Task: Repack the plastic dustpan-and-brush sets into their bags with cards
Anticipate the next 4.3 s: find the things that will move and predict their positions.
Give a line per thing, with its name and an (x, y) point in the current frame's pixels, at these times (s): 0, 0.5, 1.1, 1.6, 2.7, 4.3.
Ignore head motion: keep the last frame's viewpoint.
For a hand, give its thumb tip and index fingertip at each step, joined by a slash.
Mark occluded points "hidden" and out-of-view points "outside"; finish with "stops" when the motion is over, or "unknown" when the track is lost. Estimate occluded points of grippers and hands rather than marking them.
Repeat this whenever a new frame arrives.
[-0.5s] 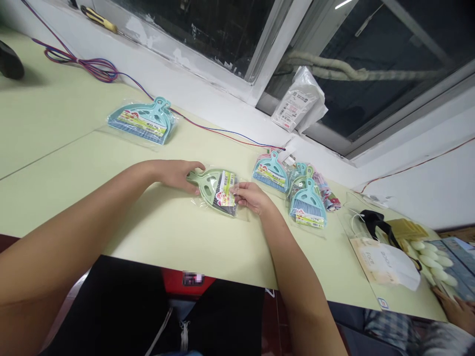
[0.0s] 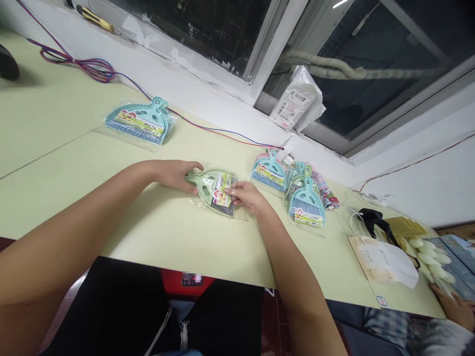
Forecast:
yellow-green printed card: (223, 190) (224, 187) (221, 189) (221, 191) (220, 190) (218, 199)
left hand: (198, 193)/(203, 168) (199, 192)/(203, 168) (198, 192)/(203, 169) (199, 193)/(203, 169) (197, 186)/(198, 176) (178, 145)/(181, 147)
right hand: (222, 191)/(229, 190) (224, 187)/(231, 188) (222, 192)/(228, 190) (222, 195)/(227, 195) (246, 189)/(254, 198) (189, 178)/(193, 170)

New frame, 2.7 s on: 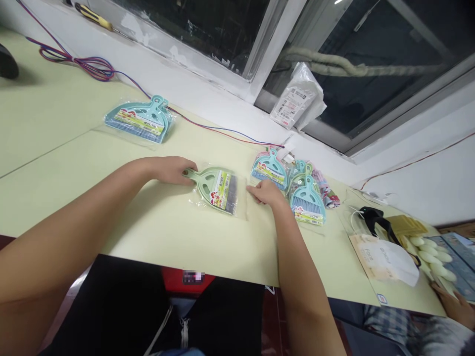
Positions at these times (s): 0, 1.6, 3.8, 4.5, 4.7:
green dustpan-and-brush set in clear bag: (214, 188) (212, 194) hidden (267, 177) (269, 176)
yellow-green printed card: (220, 189) (218, 198) hidden (267, 182) (268, 181)
left hand: (197, 184)/(198, 174) (177, 143)/(181, 146) (182, 152)/(181, 155) stops
right hand: (246, 188)/(254, 196) (188, 177)/(193, 168) unknown

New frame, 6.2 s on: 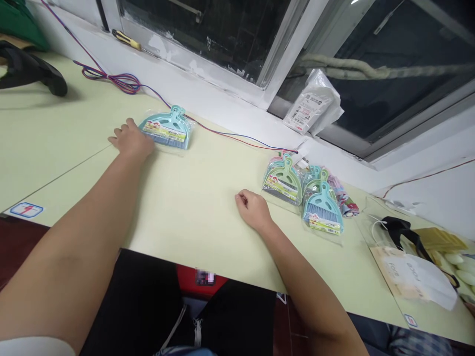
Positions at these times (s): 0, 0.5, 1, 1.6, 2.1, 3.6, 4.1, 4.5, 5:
light blue dustpan: (168, 128) (190, 153) (194, 157) (218, 186) (224, 187) (229, 189) (241, 185) (248, 182) (246, 182)
light blue hand brush: (167, 131) (196, 156) (198, 157) (220, 187) (226, 188) (231, 191) (244, 186) (250, 184) (248, 183)
yellow-green printed card: (165, 132) (197, 158) (202, 158) (223, 188) (231, 190) (237, 192) (250, 185) (258, 181) (257, 182)
clear plastic bag: (166, 133) (198, 159) (198, 159) (218, 189) (223, 189) (222, 189) (199, 169) (200, 172) (192, 168)
left hand: (149, 137)/(133, 125) (200, 173)/(197, 156) (180, 143)/(173, 149) (212, 167)/(199, 172) (216, 167)/(208, 172) (208, 168)/(208, 168) (183, 149)/(181, 148) (207, 170)/(203, 155) (191, 161)/(190, 148)
right hand: (239, 197)/(238, 202) (239, 198)/(238, 201) (240, 195)/(238, 199) (244, 189)/(244, 192) (241, 189)/(242, 189) (240, 193)/(243, 188) (253, 188)/(255, 183) (259, 185)/(261, 180) (258, 185)/(261, 181)

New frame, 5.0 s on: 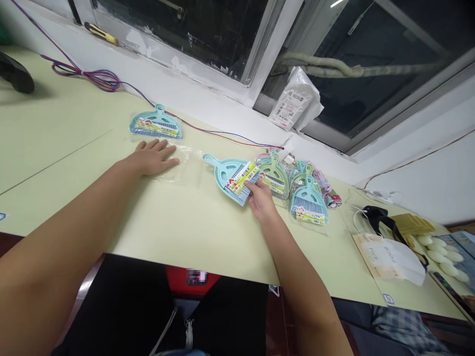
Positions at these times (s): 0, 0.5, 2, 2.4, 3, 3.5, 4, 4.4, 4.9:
light blue dustpan: (234, 179) (232, 179) (197, 141) (201, 143) (215, 167) (220, 196) (220, 208) (217, 213) (221, 203)
light blue hand brush: (236, 180) (234, 180) (201, 142) (204, 144) (218, 168) (223, 200) (224, 209) (227, 214) (257, 202)
yellow-green printed card: (243, 178) (241, 178) (224, 178) (229, 173) (239, 166) stops
clear plastic bag: (174, 166) (156, 173) stops
left hand: (176, 160)/(176, 147) (168, 144)/(164, 136) (167, 129)/(168, 133) (169, 130)/(170, 134) (192, 143)/(191, 146) (214, 160)/(213, 165) (228, 169)/(222, 176) (232, 182)/(232, 184) (225, 172)/(226, 176)
right hand: (245, 181)/(248, 177) (244, 181)/(246, 177) (219, 194)/(216, 185) (218, 191)/(218, 179) (245, 177)/(244, 171) (221, 192)/(223, 187) (224, 192)/(228, 193) (226, 193)/(231, 196) (247, 185)/(247, 192)

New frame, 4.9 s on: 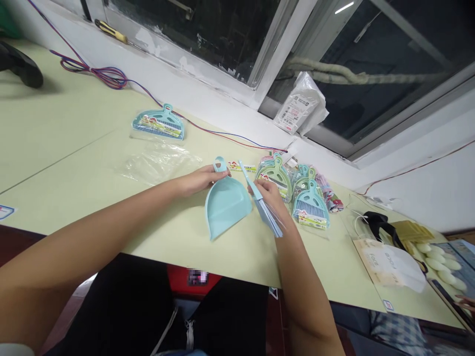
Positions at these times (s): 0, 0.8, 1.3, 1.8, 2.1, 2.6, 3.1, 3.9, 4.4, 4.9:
light blue dustpan: (226, 204) (212, 195) stops
light blue hand brush: (261, 204) (247, 212) (249, 214) (247, 214) stops
clear plastic bag: (157, 163) (157, 163) (144, 156) (146, 151) (159, 150) (148, 146) (152, 157) (187, 154) (197, 150) (205, 146)
left hand: (231, 173)/(231, 177) (207, 163)/(204, 153) (190, 163)/(178, 164) (185, 171)/(178, 170) (181, 176)/(189, 176) (178, 156)/(179, 146) (131, 145)/(103, 124) (200, 123)/(203, 109) unknown
right hand: (252, 187)/(252, 194) (246, 198)/(251, 204) (249, 201)/(254, 205) (248, 201)/(253, 203) stops

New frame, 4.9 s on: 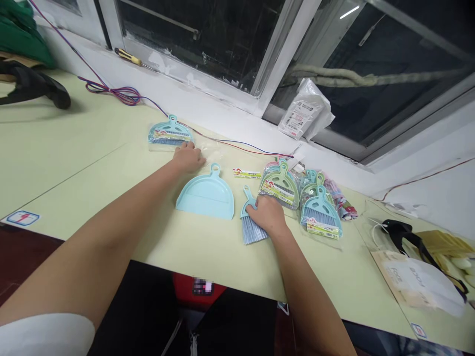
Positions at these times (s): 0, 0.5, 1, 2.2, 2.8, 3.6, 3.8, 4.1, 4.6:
light blue dustpan: (207, 196) (207, 196) (207, 200) (205, 207) stops
clear plastic bag: (208, 155) (216, 165) stops
left hand: (207, 158)/(201, 154) (210, 168)/(216, 161) (209, 183)/(209, 172) (192, 152)/(181, 161) (189, 150)/(179, 159) (190, 151)/(180, 160) (191, 152)/(180, 160) (193, 154)/(182, 162) (202, 164)/(194, 170)
right hand: (252, 205)/(257, 207) (252, 204)/(257, 207) (250, 206)/(256, 210) (286, 184)/(291, 194) (300, 184)/(299, 194) (290, 181)/(285, 194) (282, 180)/(277, 196) (253, 205)/(258, 209) (252, 209)/(258, 211)

